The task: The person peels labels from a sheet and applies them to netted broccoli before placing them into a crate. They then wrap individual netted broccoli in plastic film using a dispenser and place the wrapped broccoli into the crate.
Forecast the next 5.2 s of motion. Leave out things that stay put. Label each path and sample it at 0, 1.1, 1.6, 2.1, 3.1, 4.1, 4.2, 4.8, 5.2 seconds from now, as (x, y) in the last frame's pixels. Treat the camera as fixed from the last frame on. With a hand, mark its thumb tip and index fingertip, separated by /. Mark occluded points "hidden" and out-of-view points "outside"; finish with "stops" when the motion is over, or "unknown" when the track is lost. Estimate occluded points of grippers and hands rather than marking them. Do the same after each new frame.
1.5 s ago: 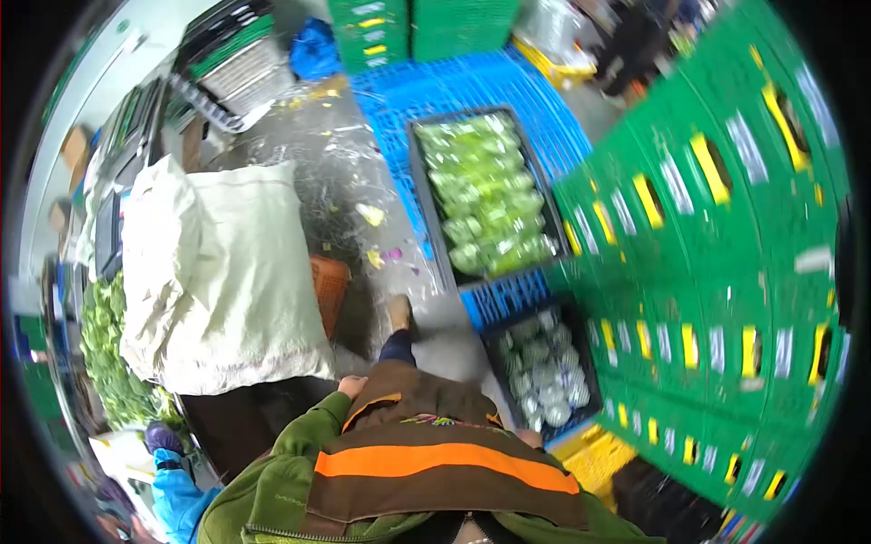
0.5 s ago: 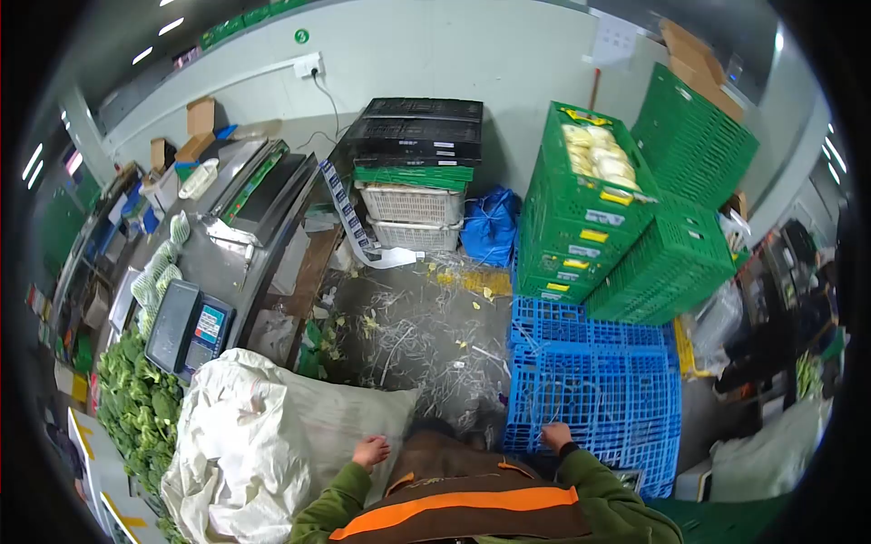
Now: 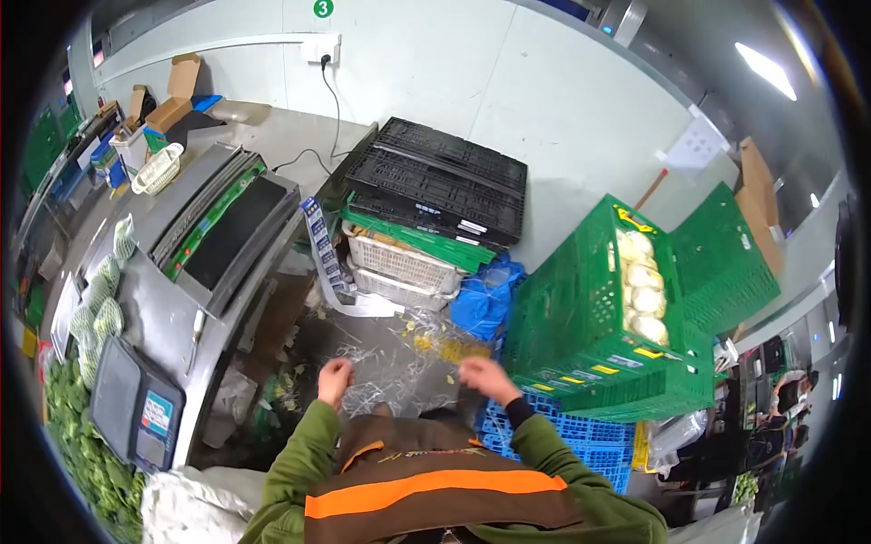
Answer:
black folding plastic crate: (441, 170) (426, 182) (419, 196) (416, 208) (429, 492) (353, 462) stops
left hand: (349, 363)/(352, 364) (441, 176)/(438, 169) (420, 174)/(421, 182) (376, 210)/(395, 206) (429, 410)/(418, 434) (375, 406)/(360, 420) (378, 407)/(363, 420) (376, 410)/(362, 418) (346, 400)/(336, 408)
right hand: (464, 371)/(462, 368) (467, 127)/(468, 122) (443, 200)/(453, 207) (479, 192)/(479, 199) (453, 498)/(437, 504) (311, 512)/(308, 502) (310, 509)/(309, 500) (328, 514)/(332, 506) (321, 482)/(323, 480)

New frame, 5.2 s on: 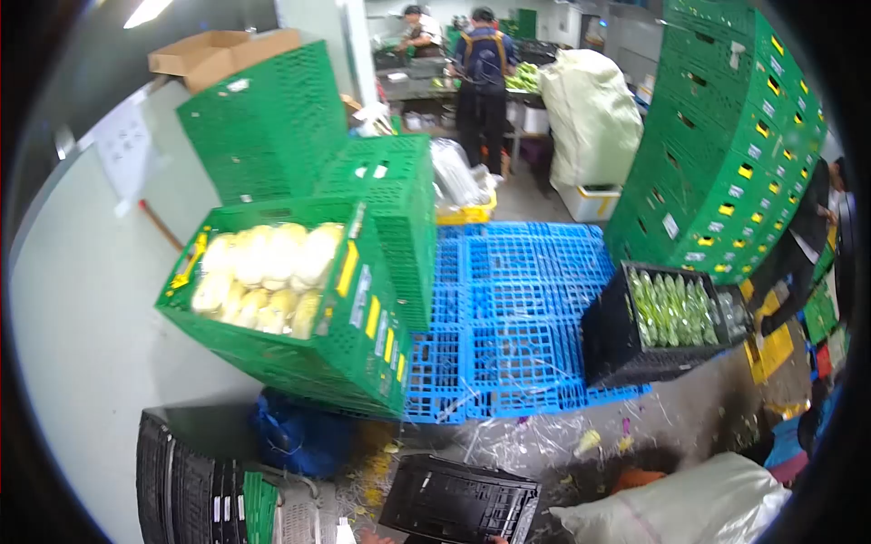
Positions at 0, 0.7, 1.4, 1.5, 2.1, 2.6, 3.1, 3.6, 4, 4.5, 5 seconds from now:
black folding plastic crate: (459, 503) outside hidden hidden hidden hidden hidden hidden hidden hidden hidden
left hand: (369, 527)/(384, 531) outside unknown
right hand: (482, 535)/(481, 531) outside unknown

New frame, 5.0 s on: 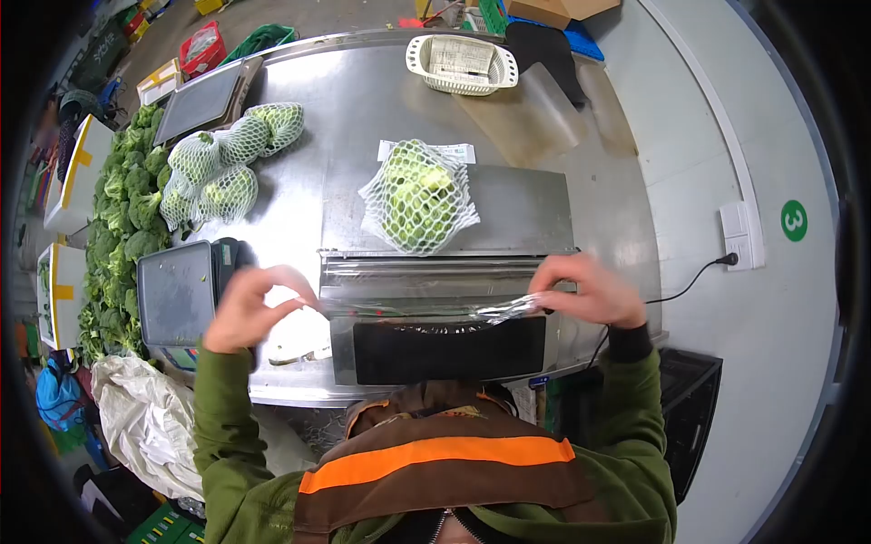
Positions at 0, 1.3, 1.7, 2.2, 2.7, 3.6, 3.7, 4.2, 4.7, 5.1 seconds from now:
broccoli in white foam net: (418, 197) (439, 417) (437, 427) (433, 410) (423, 457) (666, 494) (705, 486) (680, 390) (679, 399) (679, 399)
clear plastic wrapping film: (429, 302) (446, 368) (440, 386) (426, 351) hidden hidden hidden hidden hidden hidden
left hand: (300, 291)/(303, 286) (389, 414)/(406, 421) (359, 414)/(366, 432) (419, 407)/(426, 404) (412, 452)/(420, 443) (618, 517)/(666, 453) (642, 498)/(696, 460) (623, 458)/(640, 442) (567, 420)/(582, 395) (240, 254)/(233, 246)
right hand: (538, 289)/(539, 288) (491, 412)/(466, 416) (500, 417)/(502, 425) (438, 410)/(428, 404) (498, 450)/(488, 424) (637, 516)/(692, 473) (695, 487)/(717, 468) (674, 386)/(687, 385) (704, 401)/(709, 401) (582, 216)/(586, 198)

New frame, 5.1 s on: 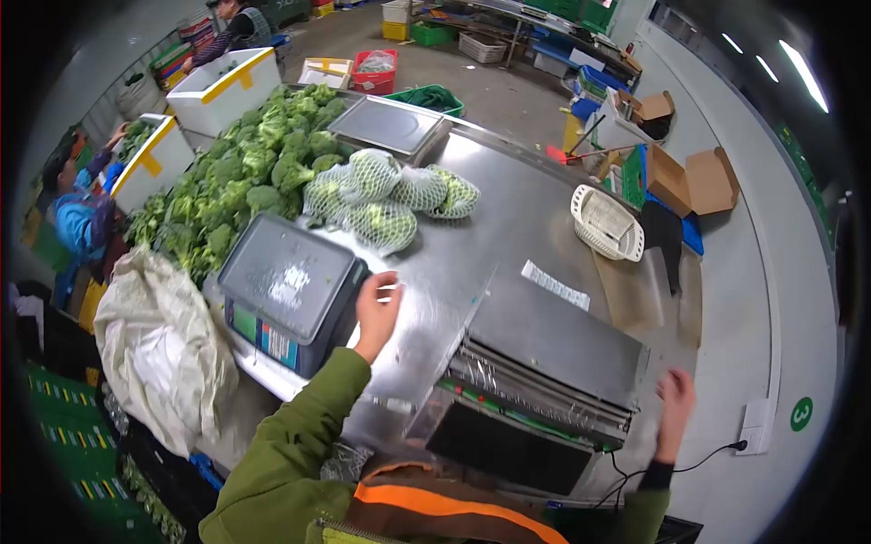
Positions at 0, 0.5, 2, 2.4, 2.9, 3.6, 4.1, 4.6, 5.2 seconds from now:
broccoli in white foam net: (452, 193) (452, 193) (452, 193) (452, 193) (533, 343) (480, 470) (466, 488) (450, 488) (403, 495)
clear plastic wrapping film: hidden hidden (545, 391) (542, 395) (569, 334) (529, 435) (510, 467) (485, 441) hidden
left hand: (399, 288)/(394, 277) (440, 204)/(439, 210) (471, 360)/(478, 354) (492, 376)/(495, 371) (545, 293)/(563, 279) (514, 454)/(500, 452) (450, 483)/(441, 490) (445, 477)/(451, 479) (416, 484)/(422, 484)
right hand: (666, 380)/(671, 369) (464, 195)/(486, 178) (610, 419)/(614, 418) (606, 423)/(606, 423) (604, 327)/(609, 307) (562, 464)/(528, 472) (532, 504)/(526, 512) (486, 490)/(482, 480) (483, 519)/(471, 504)

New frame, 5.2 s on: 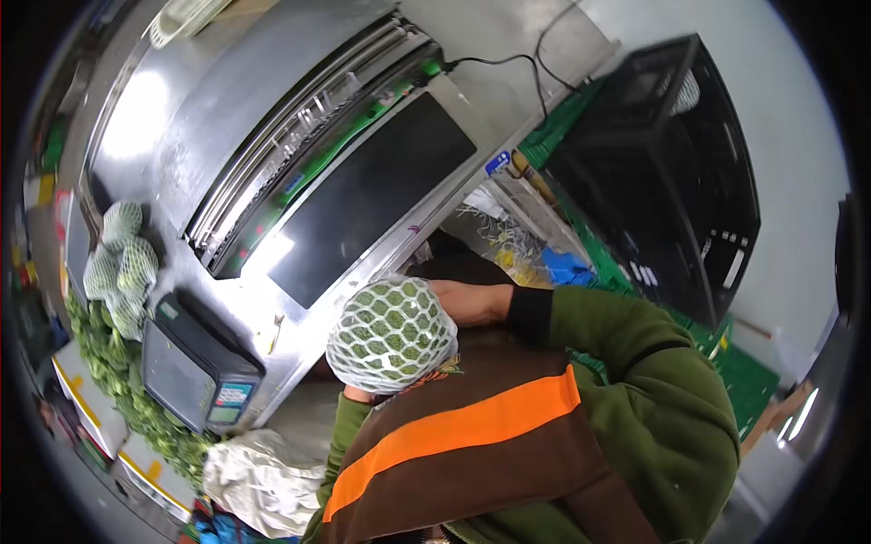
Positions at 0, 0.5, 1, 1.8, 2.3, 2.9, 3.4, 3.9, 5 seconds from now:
broccoli in white foam net: (392, 335) (407, 372) (573, 279) (703, 132) (696, 128) stops
broccoli in white foam net: (121, 223) (121, 223) (121, 223) (121, 223) (121, 223) (121, 223) (119, 226) (134, 199) (210, 109)
left hand: (369, 328)/(377, 315) (358, 349)/(362, 328) (533, 314)/(500, 241) (701, 211)/(705, 195) (647, 215)/(653, 187) (86, 307)/(92, 323) (95, 274)/(95, 290) (104, 218)/(117, 230) (173, 117)/(177, 104)
right hand: (409, 310)/(387, 307) (437, 329)/(403, 354) (624, 288)/(596, 246) (690, 135)/(706, 135) (693, 164)/(695, 144) outside (118, 244)/(99, 213) (134, 213)/(116, 194) (214, 133)/(215, 89)

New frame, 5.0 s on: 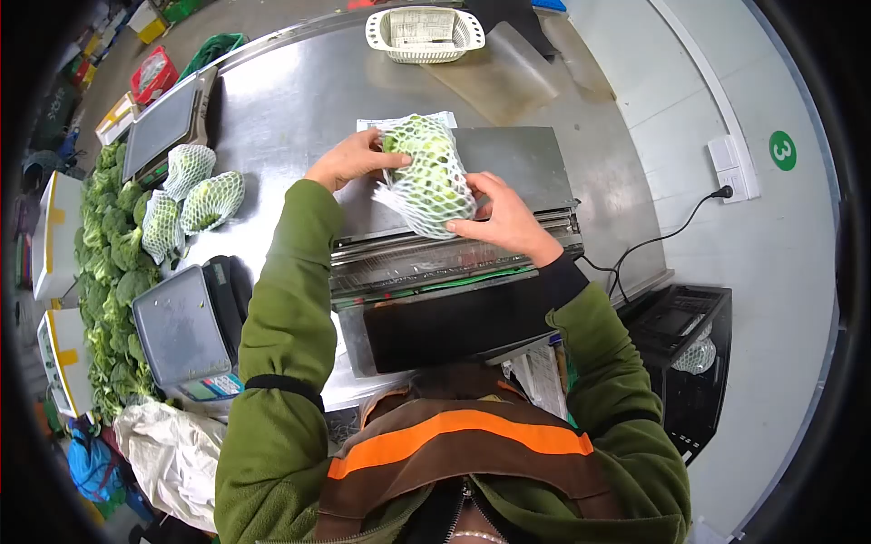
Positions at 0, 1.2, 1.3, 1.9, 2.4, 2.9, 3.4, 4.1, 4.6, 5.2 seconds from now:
broccoli in white foam net: (426, 177) (419, 166) (420, 170) (494, 280) (477, 381) (481, 390) (480, 390) (495, 418) (517, 461) (512, 452)
clear plastic wrapping film: hidden (410, 148) (416, 170) (451, 287) (464, 359) (470, 382) (479, 386) (494, 405) (503, 420) hidden
left hand: (404, 157)/(394, 138) (333, 114)/(330, 108) (363, 143)/(366, 119) (477, 346)/(465, 320) (416, 410)/(432, 413) (406, 398)/(409, 408) (470, 397)/(468, 391) (475, 409)/(488, 398) (499, 445)/(504, 421) (488, 500)/(486, 457)
right hand: (455, 224)/(462, 181) (468, 95)/(469, 89) (458, 125)/(454, 110) (538, 279)/(521, 257) (545, 371)/(529, 391) (541, 367)/(540, 381) (490, 388)/(483, 393) (543, 425)/(552, 394) (506, 392)/(513, 386) (486, 451)/(480, 435)

